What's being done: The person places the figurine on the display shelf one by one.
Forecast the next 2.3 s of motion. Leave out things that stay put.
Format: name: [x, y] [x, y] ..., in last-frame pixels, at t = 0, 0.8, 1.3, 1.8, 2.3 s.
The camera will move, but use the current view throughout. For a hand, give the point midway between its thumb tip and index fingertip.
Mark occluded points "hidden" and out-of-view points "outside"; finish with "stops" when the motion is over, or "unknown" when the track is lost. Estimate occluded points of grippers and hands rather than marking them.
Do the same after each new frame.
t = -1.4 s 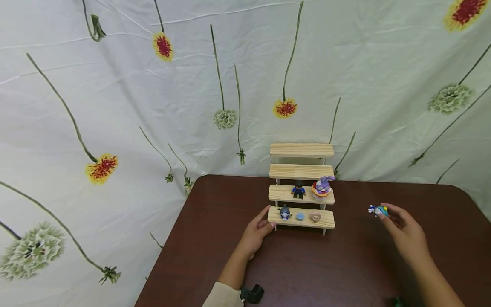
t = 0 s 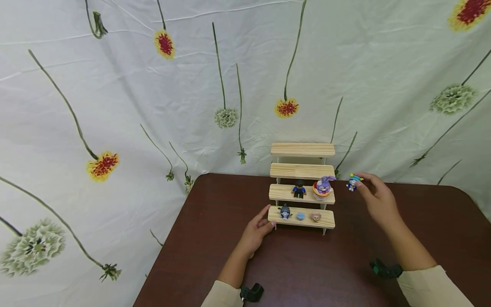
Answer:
small blue and white figurine with a colorful hat: [354, 182] [337, 170] [331, 168] stops
right hand: [344, 178] [328, 165] [322, 162] stops

